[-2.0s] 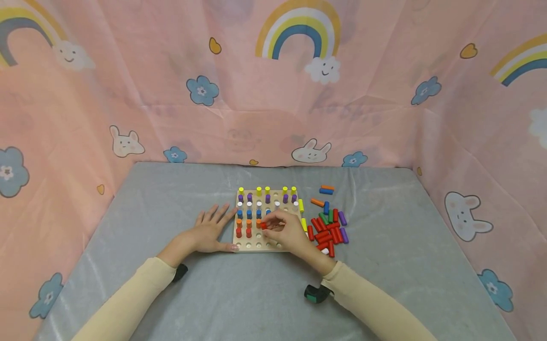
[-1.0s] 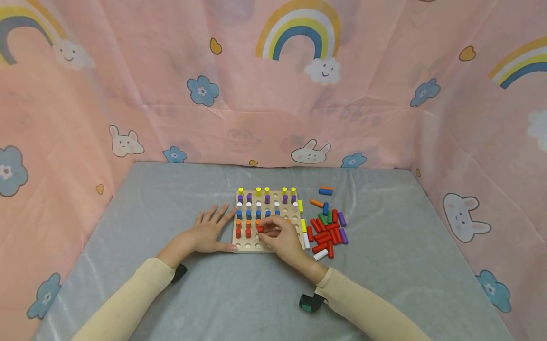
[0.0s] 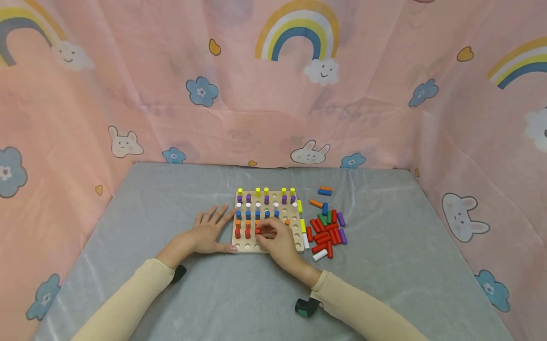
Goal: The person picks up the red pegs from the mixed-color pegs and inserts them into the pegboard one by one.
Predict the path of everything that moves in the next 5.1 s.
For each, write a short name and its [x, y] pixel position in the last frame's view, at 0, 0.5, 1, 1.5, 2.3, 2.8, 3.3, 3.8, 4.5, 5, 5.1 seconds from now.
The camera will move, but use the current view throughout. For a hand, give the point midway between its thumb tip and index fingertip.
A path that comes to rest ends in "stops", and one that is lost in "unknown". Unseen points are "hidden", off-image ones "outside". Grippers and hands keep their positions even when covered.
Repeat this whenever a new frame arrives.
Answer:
right hand: [263, 231] [264, 231] [265, 230] [276, 222] [319, 204] [335, 205] [339, 211] [338, 213] [334, 215] stops

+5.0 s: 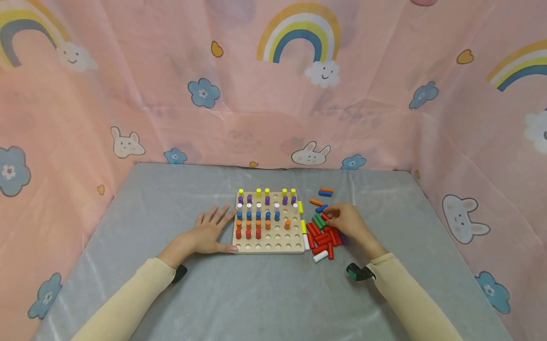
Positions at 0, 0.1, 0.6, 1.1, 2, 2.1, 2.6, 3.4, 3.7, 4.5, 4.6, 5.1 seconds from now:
red peg: [327, 217] [327, 217] [326, 213] [314, 211] [289, 221] [286, 223] [276, 227] [270, 229] [269, 231] stops
right hand: [332, 217] [331, 216] [330, 213] [318, 212] [294, 222] [292, 223] [282, 229] [276, 231] [275, 232] [274, 233] [275, 233] [279, 227]

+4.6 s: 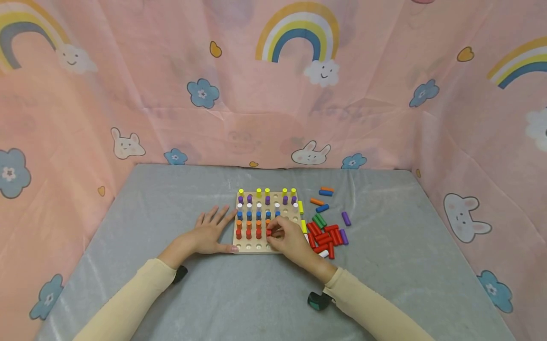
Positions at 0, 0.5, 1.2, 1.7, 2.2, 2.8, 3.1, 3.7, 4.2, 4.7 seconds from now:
red peg: [331, 228] [331, 228] [331, 228] [331, 228] [330, 227] [329, 228] [328, 228] [328, 227] [323, 221] [313, 222]
right hand: [275, 233] [279, 227] [318, 217] [333, 220] [335, 226] [334, 229] [333, 228] [332, 227] [328, 223] [319, 224]

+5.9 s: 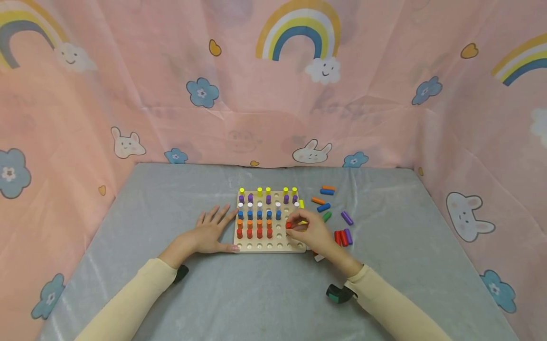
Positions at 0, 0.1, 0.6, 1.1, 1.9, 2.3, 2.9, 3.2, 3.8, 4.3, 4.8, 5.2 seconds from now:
red peg: [290, 225] [288, 226] [283, 229] [282, 231] stops
right hand: [293, 226] [292, 227] [288, 230] [287, 231] [285, 232] [286, 231] [293, 227] [302, 225] [322, 222] stops

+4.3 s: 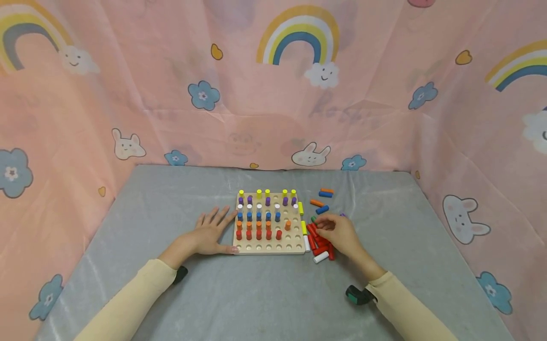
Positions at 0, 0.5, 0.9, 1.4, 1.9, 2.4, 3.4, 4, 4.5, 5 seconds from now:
red peg: [315, 228] [314, 228] [315, 228] [316, 227] [315, 228] [314, 223] [299, 224] [292, 228] stops
right hand: [323, 226] [323, 227] [323, 228] [322, 227] [322, 228] [321, 223] [304, 224] [298, 229] [296, 231] [295, 232]

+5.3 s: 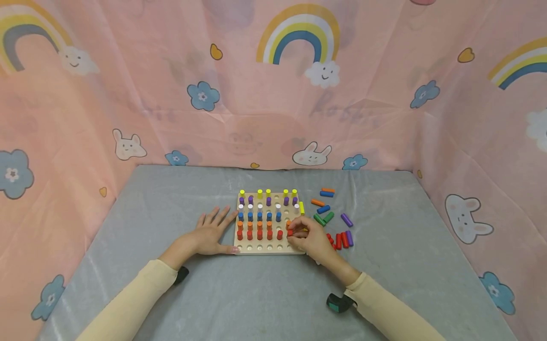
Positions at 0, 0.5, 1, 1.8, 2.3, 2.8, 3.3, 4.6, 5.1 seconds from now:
red peg: [312, 231] [312, 231] [312, 231] [312, 231] [311, 230] [310, 231] [310, 228] [302, 226] [301, 229]
right hand: [296, 233] [298, 230] [312, 223] [320, 228] [319, 230] [317, 230] [318, 229] [307, 227] [305, 230]

